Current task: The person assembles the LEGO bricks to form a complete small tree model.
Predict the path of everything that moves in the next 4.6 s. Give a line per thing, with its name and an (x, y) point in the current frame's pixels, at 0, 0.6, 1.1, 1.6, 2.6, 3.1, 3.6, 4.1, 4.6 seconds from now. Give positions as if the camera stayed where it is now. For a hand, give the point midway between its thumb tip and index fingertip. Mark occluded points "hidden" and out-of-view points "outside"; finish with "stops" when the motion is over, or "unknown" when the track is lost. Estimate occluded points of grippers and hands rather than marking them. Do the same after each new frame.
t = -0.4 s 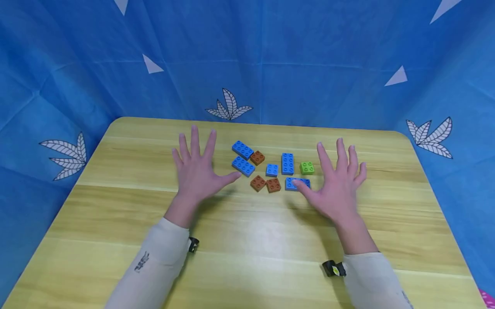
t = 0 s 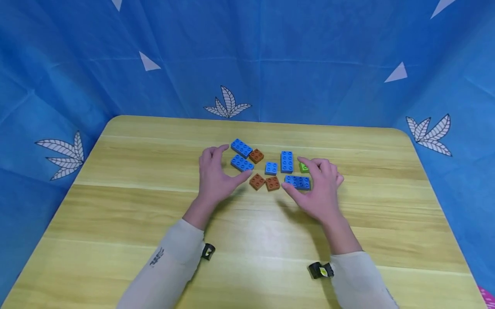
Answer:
brown square brick: (257, 182) (257, 182) (257, 182) (257, 182) (256, 182) (255, 181) (265, 183) (267, 185) (269, 184)
left hand: (242, 158) (256, 171) (261, 179) (261, 181) (257, 184) (256, 182) (265, 184) (268, 185) (269, 185)
right hand: (291, 171) (280, 184) (276, 186) (276, 183) (273, 186) stops

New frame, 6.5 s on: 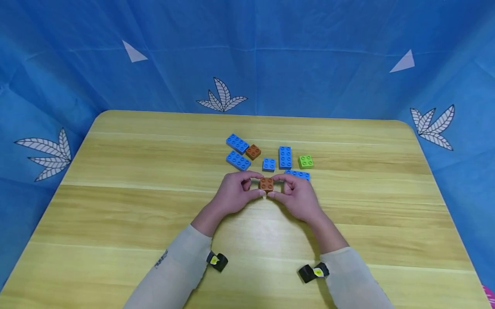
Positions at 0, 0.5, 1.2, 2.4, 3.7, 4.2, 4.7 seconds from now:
left hand: (266, 184) (265, 182) (255, 152) (257, 149) (259, 154) stops

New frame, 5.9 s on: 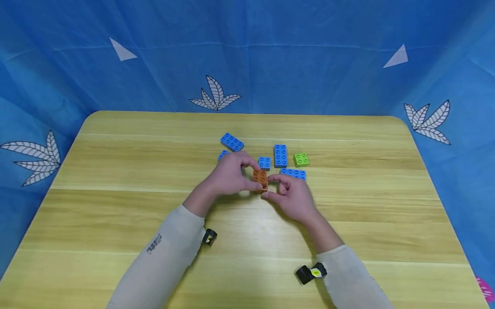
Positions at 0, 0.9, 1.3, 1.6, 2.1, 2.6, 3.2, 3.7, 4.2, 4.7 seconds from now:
left hand: (263, 180) (265, 184) (265, 182) (263, 182) (261, 182) (262, 182) (262, 183) (262, 184) (260, 183) (243, 168)

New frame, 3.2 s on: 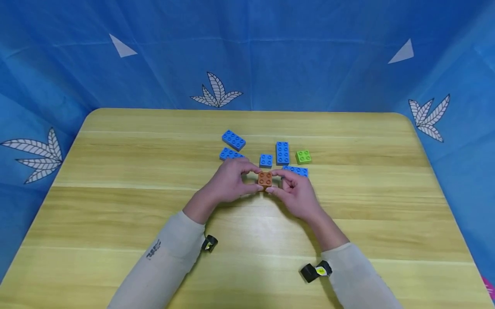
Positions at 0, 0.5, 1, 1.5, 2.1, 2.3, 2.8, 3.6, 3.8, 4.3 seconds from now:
long blue brick: (230, 154) (230, 154) (230, 154) (230, 154) (231, 157) (229, 159) (227, 159) (236, 163) (239, 165) (243, 170)
left hand: (264, 180) (264, 181) (262, 181) (245, 165) (234, 156) (233, 158) (232, 159) (243, 164) (246, 166) (249, 171)

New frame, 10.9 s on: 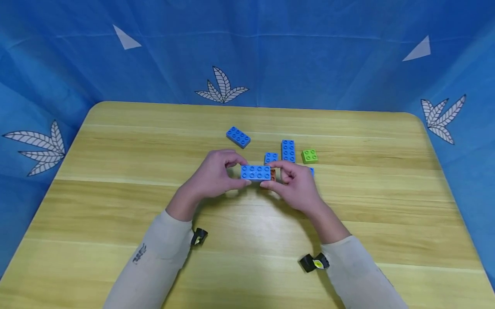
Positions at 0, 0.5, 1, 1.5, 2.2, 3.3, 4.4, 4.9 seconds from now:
right hand: (265, 175) (266, 177) (267, 176) (265, 174) (267, 176) (265, 173) (266, 174) (296, 171)

